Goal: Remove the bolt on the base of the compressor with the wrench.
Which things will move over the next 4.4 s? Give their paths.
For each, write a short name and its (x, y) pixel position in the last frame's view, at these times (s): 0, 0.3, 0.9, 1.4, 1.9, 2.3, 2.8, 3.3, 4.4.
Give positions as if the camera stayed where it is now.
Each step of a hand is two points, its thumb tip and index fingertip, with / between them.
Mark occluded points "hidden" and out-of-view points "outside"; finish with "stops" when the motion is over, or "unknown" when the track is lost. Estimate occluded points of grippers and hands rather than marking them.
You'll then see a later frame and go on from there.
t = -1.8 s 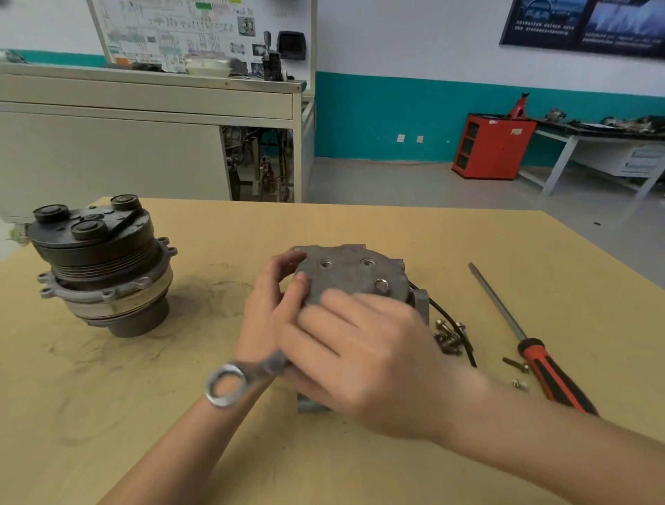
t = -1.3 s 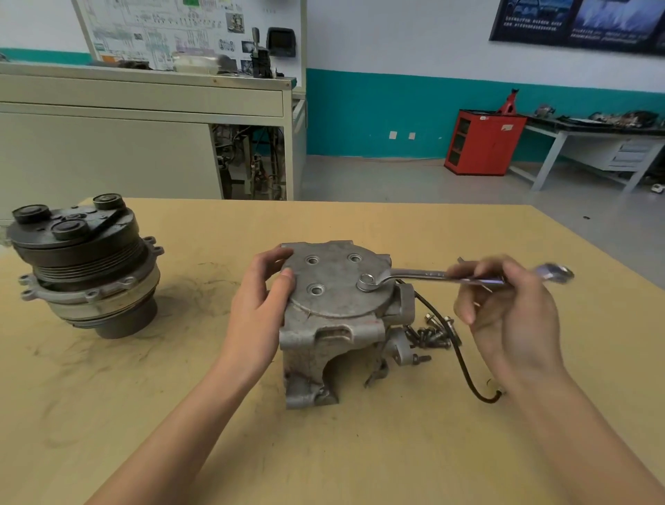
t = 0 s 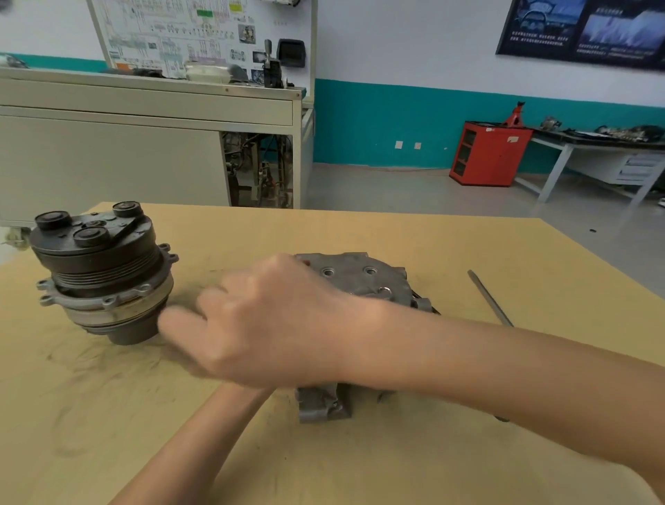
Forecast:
silver ring wrench: hidden (404, 368) (432, 250) (431, 284) (428, 375) (475, 361) (386, 240) (360, 340) (379, 238)
steel hex bolt: hidden (392, 297) (376, 285) (383, 297) (404, 332) (393, 315) (378, 280) (395, 314) (380, 283)

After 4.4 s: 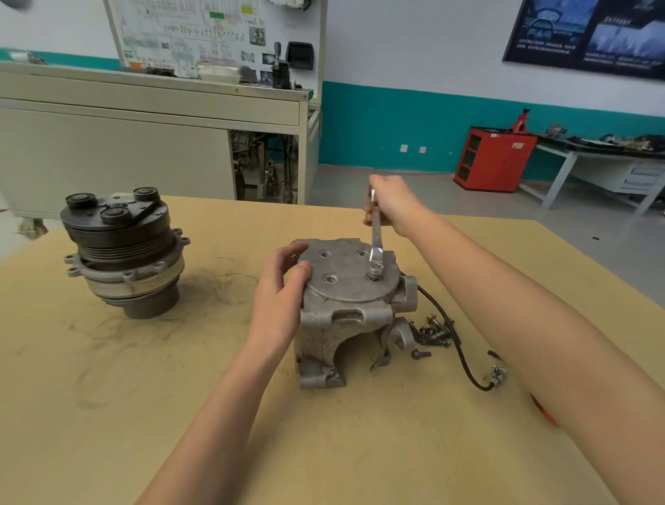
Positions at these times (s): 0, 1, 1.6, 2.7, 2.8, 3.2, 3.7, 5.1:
silver ring wrench: (375, 229) (408, 322) (437, 251) (389, 302) (380, 312) (466, 289) (417, 239) hidden
right hand: (374, 182)/(366, 195) (393, 356)/(419, 380) (484, 226)/(480, 241) unknown

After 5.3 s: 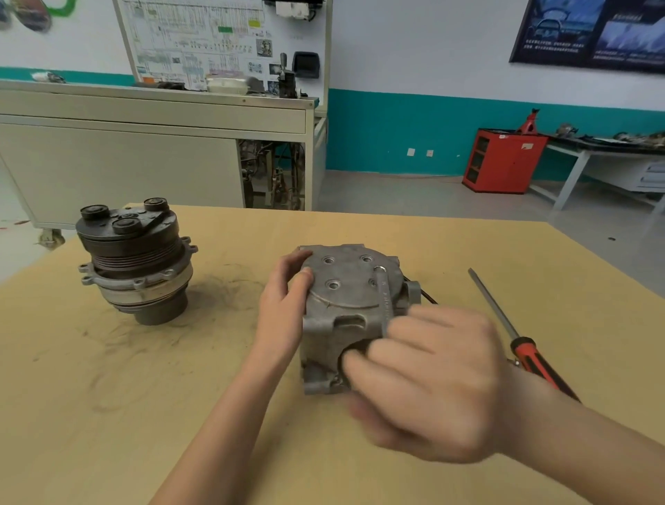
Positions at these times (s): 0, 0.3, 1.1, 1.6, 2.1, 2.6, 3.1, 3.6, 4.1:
silver ring wrench: (387, 314) (461, 297) (374, 234) (379, 258) (390, 322) (458, 273) (373, 231) (378, 258) (391, 326)
left hand: (309, 267)/(316, 249) (304, 268)/(314, 249) (305, 267)/(314, 250) (308, 266)/(313, 263) (310, 266)/(317, 249) stops
right hand: (339, 372)/(360, 365) (557, 294)/(506, 305) (360, 193)/(363, 207) (207, 218)/(204, 220) (346, 373)/(361, 360) (549, 261)/(513, 269) (347, 191)/(351, 207) (194, 265)/(212, 267) (369, 381)/(385, 378)

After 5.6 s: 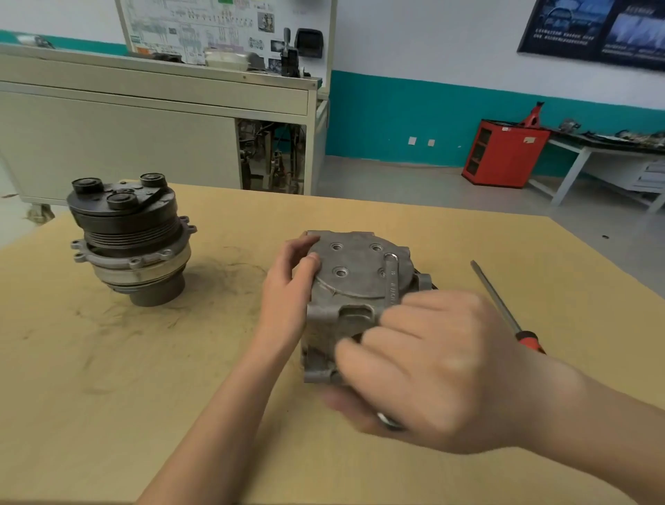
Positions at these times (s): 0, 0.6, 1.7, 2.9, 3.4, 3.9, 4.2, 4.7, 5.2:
silver ring wrench: (392, 297) (477, 257) (395, 339) (416, 261) (461, 297) (463, 288) (402, 275) (404, 309) (375, 337)
gray compressor housing with cable: (353, 300) (353, 300) (353, 300) (353, 300) (353, 300) (359, 303) (303, 296) (304, 290) (301, 297)
steel hex bolt: (390, 262) (390, 264) (390, 260) (390, 263) (428, 293) (457, 315) (472, 326) stops
left hand: (318, 254)/(323, 236) (312, 252)/(323, 234) (313, 254)/(322, 237) (313, 252)/(322, 233) (312, 252)/(323, 234) (363, 253)/(302, 205) (316, 247)/(249, 182) (313, 247)/(270, 190) (262, 196)/(244, 160)
right hand: (323, 361)/(363, 358) (505, 245)/(502, 260) (358, 345)/(359, 351) (376, 266)/(376, 252) (445, 303)/(467, 319) (406, 254)/(412, 279) (348, 247)/(362, 271) (385, 288)/(381, 297) (361, 193)/(355, 198)

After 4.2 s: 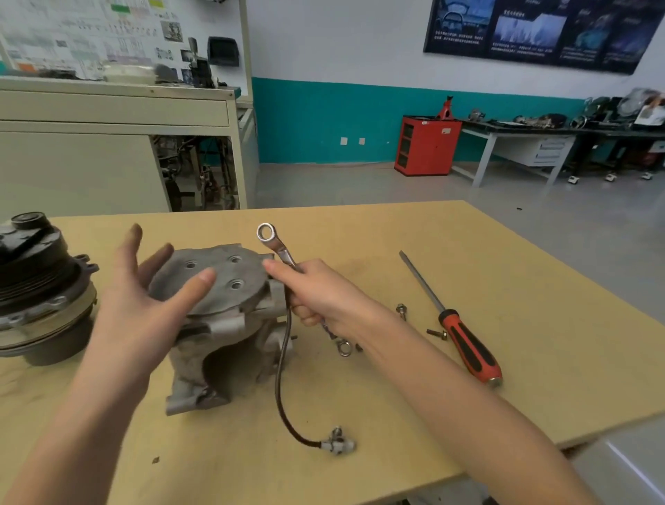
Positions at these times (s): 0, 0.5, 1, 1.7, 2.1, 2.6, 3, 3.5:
silver ring wrench: (303, 286) (330, 313) (294, 349) stops
gray compressor housing with cable: (220, 321) (224, 313) (223, 321) (223, 321) (223, 321) (235, 313) (276, 312) (269, 314)
compressor pulley and clutch assembly: (40, 292) (40, 292) (40, 292) (43, 291) (85, 314) (104, 323) (112, 327) (134, 326)
left hand: (216, 271)/(140, 211) (224, 269)/(169, 216) (143, 228)/(121, 191) outside/(6, 246) (8, 241)/(50, 266) (37, 254)/(80, 283) (50, 258)/(95, 285) (88, 261)/(118, 278)
right hand: (264, 261)/(282, 284) (317, 294)/(315, 302) (271, 206)/(268, 211) outside/(20, 217) (53, 238)/(69, 223) (211, 318)/(185, 253) (258, 317)/(230, 251) (289, 339)/(267, 242)

